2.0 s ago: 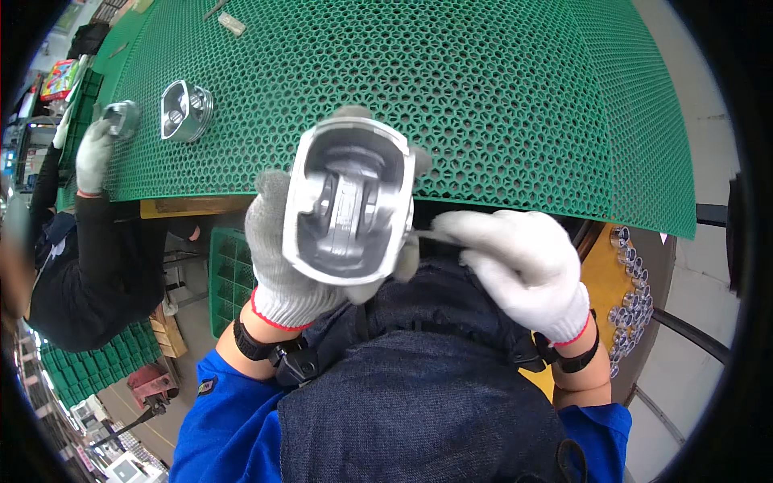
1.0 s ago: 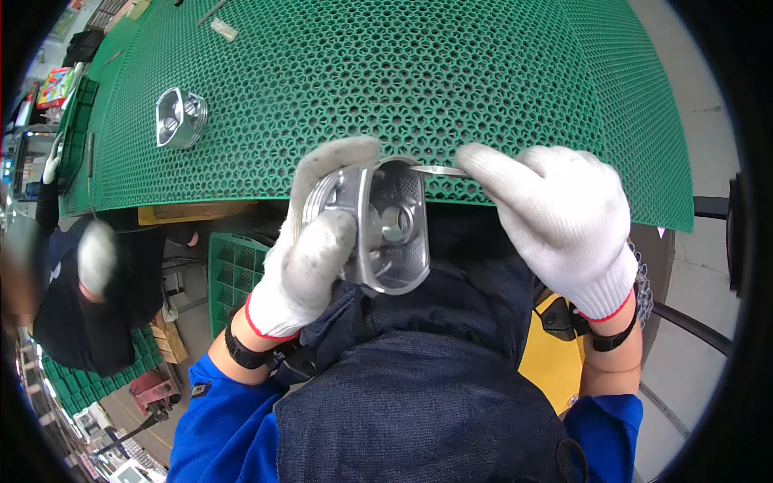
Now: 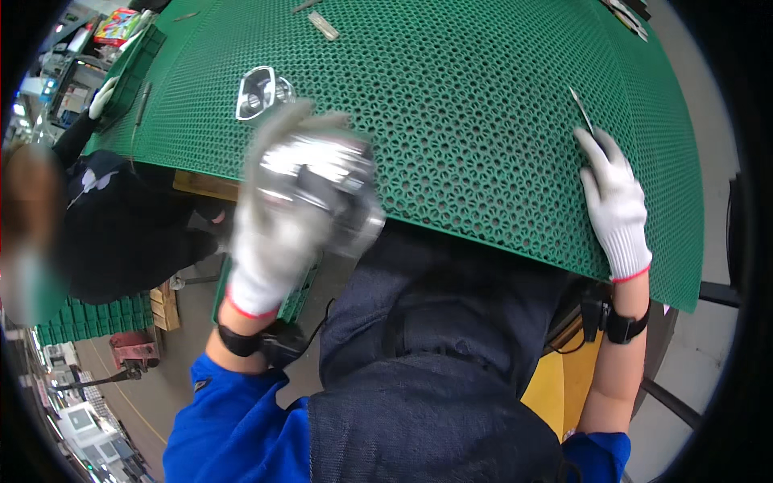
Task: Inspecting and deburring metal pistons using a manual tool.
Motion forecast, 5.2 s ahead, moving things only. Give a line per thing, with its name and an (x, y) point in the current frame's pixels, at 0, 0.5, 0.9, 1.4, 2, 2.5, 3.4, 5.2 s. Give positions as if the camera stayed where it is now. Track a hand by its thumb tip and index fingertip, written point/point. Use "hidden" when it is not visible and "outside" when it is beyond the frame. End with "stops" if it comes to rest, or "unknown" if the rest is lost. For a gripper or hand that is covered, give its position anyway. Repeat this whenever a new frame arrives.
slim metal deburring tool: (587, 121) (589, 147) stops
silver metal piston: (321, 187) (194, 126) (180, 133) (180, 133) hidden hidden hidden hidden
silver metal piston: (262, 94) (262, 94) (214, 84) (506, 134) hidden hidden hidden hidden
bunch of four metal pistons: hidden hidden hidden hidden (620, 378) (613, 370) (601, 326) (641, 363)
left hand: (331, 201)/(305, 105) (188, 147)/(175, 132) (276, 124)/(260, 89) (536, 348)/(564, 286) (639, 315)/(667, 313) (634, 274)/(663, 271) (632, 273)/(663, 274) (423, 307)/(432, 264)
right hand: (593, 168)/(584, 131) (684, 360)/(692, 322) (633, 334)/(639, 316) (537, 354)/(538, 353) (583, 367)/(581, 366) (603, 369)/(613, 366) (592, 327)/(592, 328) (643, 378)/(649, 350)

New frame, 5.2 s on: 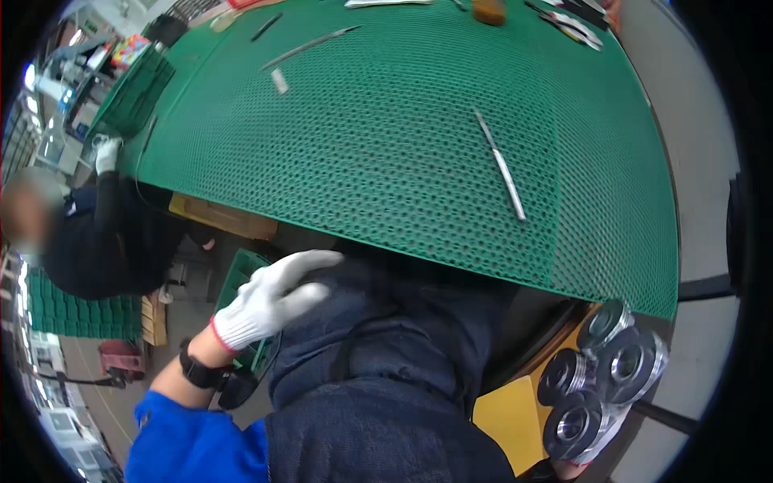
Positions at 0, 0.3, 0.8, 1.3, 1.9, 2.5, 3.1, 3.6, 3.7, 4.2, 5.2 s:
slim metal deburring tool: (501, 164) (501, 164) (501, 164) (501, 164) (518, 162) (354, 265) (383, 252) (370, 277) (369, 277) (370, 235) (385, 242)
bunch of four metal pistons: (600, 377) (428, 176) hidden hidden hidden hidden hidden hidden hidden hidden hidden
silver metal piston: hidden hidden (371, 173) (329, 231) (274, 215) (284, 244) (315, 215) (270, 221) (271, 221) (297, 243) (205, 144)
silver metal piston: hidden hidden (430, 143) (430, 143) (430, 143) (430, 143) (430, 143) (430, 143) (430, 143) (430, 143) (349, 192)
left hand: (326, 298)/(338, 264) (252, 420)/(253, 419) (221, 229)/(236, 208) (277, 194)/(331, 180) (224, 184)/(296, 167) (239, 198)/(321, 181) (259, 180)/(332, 181) (271, 271)/(273, 157) (284, 287)/(272, 169) (273, 233)/(331, 204) (246, 195)/(293, 161)
right hand: (605, 393)/(612, 361) (484, 196)/(467, 162) (400, 168)/(396, 153) (394, 212)/(385, 168) (534, 184)/(523, 153) (379, 290)/(365, 261) (406, 275)/(393, 247) (409, 297)/(388, 269) (416, 298)/(395, 273) (423, 260)/(400, 232) (376, 243)/(360, 218)

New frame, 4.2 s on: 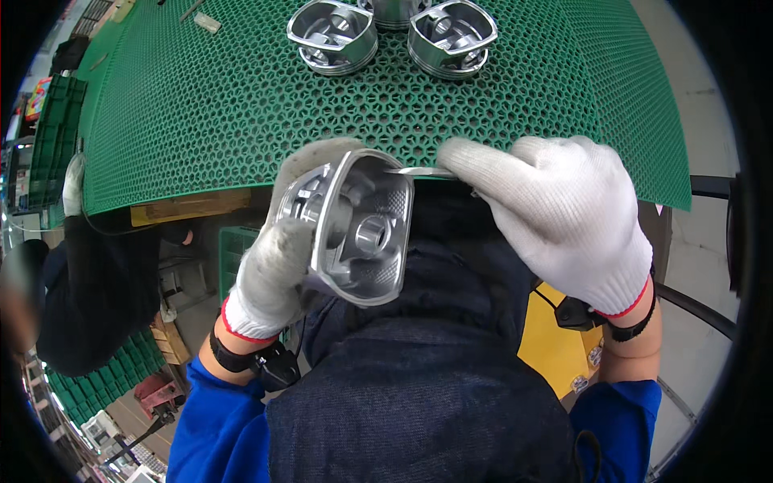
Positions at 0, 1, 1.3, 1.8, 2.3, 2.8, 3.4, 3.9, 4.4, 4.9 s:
slim metal deburring tool: (428, 173) (448, 178) (454, 180) (445, 198) (484, 162) (399, 183) (388, 241) (361, 58) (376, 129) (394, 227)
silver metal piston: (350, 227) (130, 126) (130, 126) (130, 126) hidden hidden hidden hidden hidden hidden
silver metal piston: (452, 40) (377, 117) (294, 181) (300, 178) (236, 131) (297, 178) (263, 191) (125, 139) stops
silver metal piston: (332, 37) (332, 37) (332, 37) (332, 37) (332, 37) (332, 37) (332, 37) (332, 38) (262, 165) (290, 154)
left hand: (300, 226)/(345, 141) (215, 171)/(265, 99) (240, 139)/(346, 95) (225, 170)/(282, 74) (91, 234)/(175, 79) (218, 140)/(336, 103) (318, 248)/(244, 104) (128, 158)/(116, 143) (166, 155)/(310, 107) (171, 162)/(293, 103)
right hand: (501, 192)/(468, 160) (430, 180)/(404, 151) (475, 202)/(460, 147) (483, 218)/(457, 185) (512, 197)/(478, 161) (438, 212)/(413, 178) (434, 250)/(403, 234) (382, 69)/(372, 40) (422, 239)/(407, 135) (445, 239)/(415, 214)

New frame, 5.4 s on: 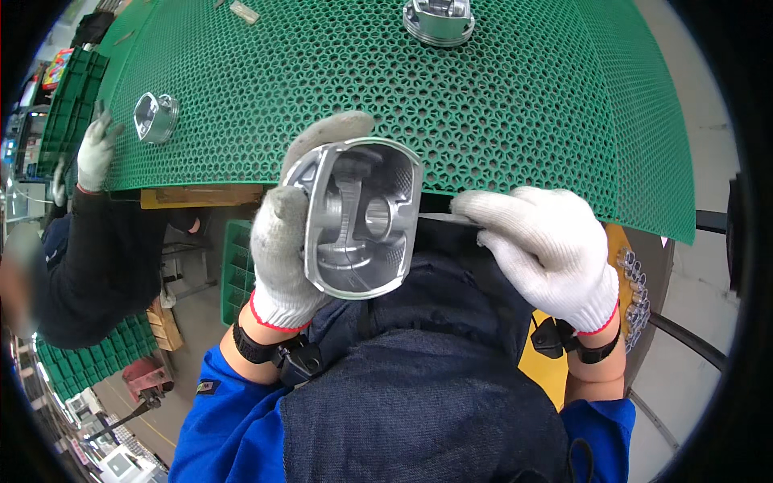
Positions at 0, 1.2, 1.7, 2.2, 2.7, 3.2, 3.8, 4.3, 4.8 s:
slim metal deburring tool: (447, 219) (446, 38) (441, 128) (424, 248) (447, 206) (432, 222) (548, 66) (563, 83) (563, 83)
silver metal piston: (356, 217) (160, 108) stops
silver metal piston: (438, 18) (440, 11) (321, 201) (339, 174) (350, 192) (351, 196) (354, 193) (199, 120) (185, 110)
left hand: (259, 173)/(349, 114) (169, 135)/(149, 116) (233, 162)/(367, 109) (241, 147)/(351, 107) (262, 145)/(379, 121) (347, 253)/(305, 93) (249, 137)/(396, 137) (169, 113)/(190, 98) (195, 193)/(196, 170)
right hand: (487, 234)/(466, 210) (455, 51)/(452, 31) (460, 261)/(454, 171) (458, 255)/(454, 242) (463, 231)/(460, 218) (497, 244)/(468, 215) (555, 87)/(539, 40) (657, 250)/(681, 189) (616, 233)/(615, 188)

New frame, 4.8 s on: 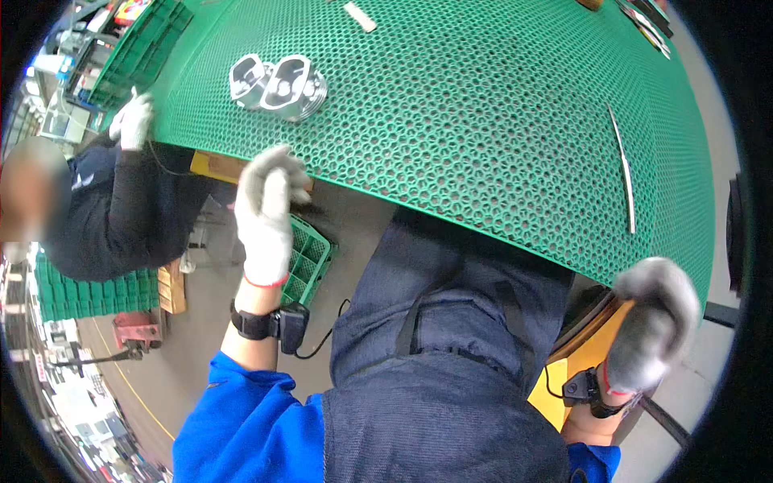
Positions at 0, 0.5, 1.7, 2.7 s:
left hand: (281, 170)/(285, 147) (435, 240)/(456, 236) (597, 355)/(591, 348) (680, 263)/(698, 276)
right hand: (644, 305)/(651, 270) (540, 410)/(538, 403) (422, 416)/(418, 417) (548, 451)/(545, 455)

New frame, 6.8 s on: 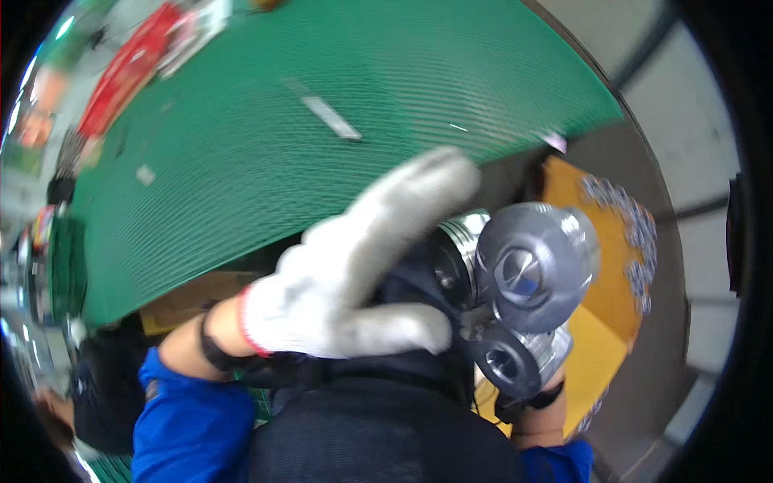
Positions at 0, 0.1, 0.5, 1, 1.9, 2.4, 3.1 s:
slim metal deburring tool: (324, 112) (324, 112) (324, 112) (343, 73) (287, 314) (300, 277) (291, 266)
silver metal piston: (535, 266) (422, 250) (133, 267) (176, 304) (189, 286) (202, 290) (176, 261)
pair of metal pistons: (489, 314) (450, 343) (212, 177) (203, 162) stops
left hand: (417, 369)/(439, 159) (364, 379)/(313, 154) (107, 285)/(131, 237) (148, 306)/(175, 268) (147, 273)/(198, 232) (152, 270)/(213, 236) (148, 261)/(161, 227)
right hand: (547, 269)/(495, 260) (438, 302)/(414, 256) (220, 160)/(194, 166) (364, 88)/(345, 68) (294, 315)/(262, 302) (304, 294)/(278, 276) (294, 277)/(282, 275)

